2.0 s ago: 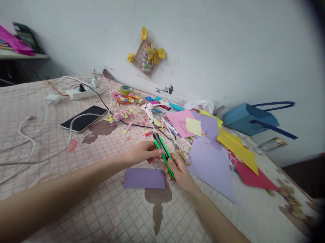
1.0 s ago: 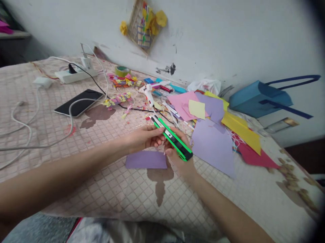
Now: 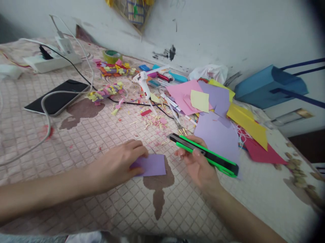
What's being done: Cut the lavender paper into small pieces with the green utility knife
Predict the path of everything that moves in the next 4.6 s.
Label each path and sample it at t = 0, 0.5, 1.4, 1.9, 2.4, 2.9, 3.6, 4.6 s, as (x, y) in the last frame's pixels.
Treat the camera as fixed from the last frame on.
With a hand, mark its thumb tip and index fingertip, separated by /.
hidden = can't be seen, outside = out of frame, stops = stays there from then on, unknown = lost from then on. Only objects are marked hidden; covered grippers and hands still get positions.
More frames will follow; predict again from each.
green utility knife: (204, 155) (192, 160) (251, 143) (231, 141) (191, 149) (197, 151) (204, 158) (206, 161)
folded lavender paper strip: (146, 165) (147, 175) (205, 128) (189, 132) (149, 157) (148, 154) (148, 151) (154, 157)
left hand: (140, 168)/(144, 163) (152, 168)/(145, 168) (143, 159)/(163, 140) (153, 131)/(160, 120) (149, 148)/(148, 148) (154, 186)/(152, 192) (152, 174)/(164, 174) (151, 169)/(159, 166)
right hand: (193, 148)/(187, 141) (170, 155)/(175, 139) (226, 127)/(236, 122) (208, 129)/(215, 124) (174, 140)/(178, 131) (183, 140)/(181, 133) (177, 148)/(176, 140) (177, 152)/(176, 144)

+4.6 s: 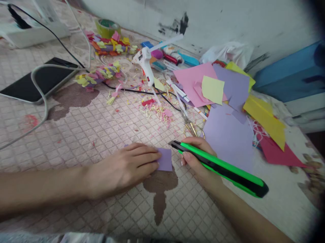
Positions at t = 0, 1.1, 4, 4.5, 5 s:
green utility knife: (219, 168) (225, 176) (194, 173) stops
left hand: (152, 171)/(161, 167) (153, 176)/(161, 177) (151, 179)/(157, 178) (151, 180)/(156, 179) (153, 179)/(160, 179)
right hand: (183, 152)/(182, 143) (183, 163)/(177, 154) unknown

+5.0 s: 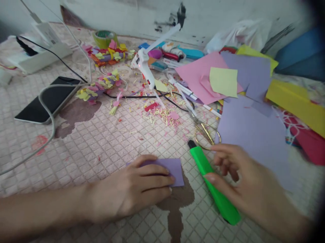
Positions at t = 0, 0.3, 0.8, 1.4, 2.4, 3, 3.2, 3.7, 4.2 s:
green utility knife: (214, 184) (220, 181) (269, 157) (251, 179) (249, 192) (251, 194) (251, 194) (249, 197) (251, 173)
folded lavender paper strip: (164, 168) (164, 168) (164, 168) (159, 173) (168, 171) stops
left hand: (164, 198)/(172, 195) (164, 199)/(172, 197) (164, 196)/(171, 196) (165, 219)/(167, 219) (163, 195)/(173, 194) (163, 195)/(172, 194) (162, 196)/(172, 194) (162, 197)/(172, 194) (165, 203)/(174, 195)
right hand: (203, 167)/(207, 151) (207, 161)/(197, 147) (242, 158)/(217, 152) (211, 163)/(191, 153) (197, 175)/(185, 170) (198, 175)/(185, 171) (199, 175)/(185, 171) (197, 175)/(184, 173) (199, 167)/(199, 159)

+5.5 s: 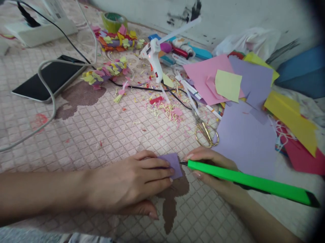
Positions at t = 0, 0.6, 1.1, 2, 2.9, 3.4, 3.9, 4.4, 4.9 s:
left hand: (167, 223)/(174, 186) (164, 205)/(175, 185) stops

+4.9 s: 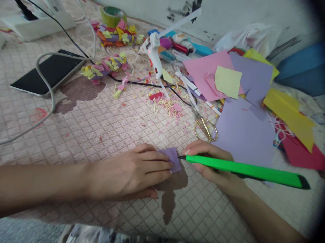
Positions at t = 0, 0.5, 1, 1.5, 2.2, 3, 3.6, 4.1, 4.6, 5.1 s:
green utility knife: (244, 170) (245, 172) (245, 175) (248, 177) (247, 177) (249, 178) (247, 179) (247, 172) (238, 158) (235, 158)
folded lavender paper strip: (170, 159) (170, 159) (170, 159) (170, 158) (171, 158) (171, 158) (171, 159) (171, 158) (161, 165) (160, 165)
left hand: (164, 196)/(175, 178) (164, 196)/(174, 176) (164, 196)/(173, 177) (164, 198)/(175, 177) (164, 197)/(174, 177) (164, 197)/(175, 177) (163, 197)/(174, 177) (161, 181)/(174, 178) (155, 176)/(171, 174) (154, 176)/(169, 170)
right hand: (192, 162)/(188, 157) (190, 160)/(186, 159) (192, 161)/(187, 158) (192, 161)/(189, 159) (191, 159)/(187, 159) (192, 161)/(188, 159) (190, 161)/(186, 160) (194, 160)/(192, 155) (189, 149)/(188, 144) (187, 148)/(184, 147)

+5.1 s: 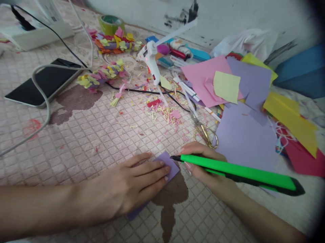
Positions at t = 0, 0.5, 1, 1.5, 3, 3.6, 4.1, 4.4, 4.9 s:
green utility knife: (237, 173) (240, 182) (239, 183) (235, 171) (231, 165) (234, 168) (233, 168) (234, 169) (238, 174)
folded lavender paper strip: (158, 178) (158, 179) (158, 180) (164, 172) (165, 168) stops
left hand: (152, 192)/(168, 183) (154, 189)/(171, 182) (156, 192)/(171, 182) (159, 210)/(171, 183) (152, 201)/(173, 183) (154, 204)/(173, 183) (153, 202)/(173, 183) (153, 202)/(173, 183) (154, 207)/(172, 183)
right hand: (187, 159)/(183, 158) (185, 164)/(180, 164) (185, 163)/(179, 164) (184, 162)/(180, 160) (182, 161)/(177, 160) (183, 160)/(180, 161) (183, 160)/(179, 161) (183, 160)/(178, 162) (184, 160)/(181, 161)

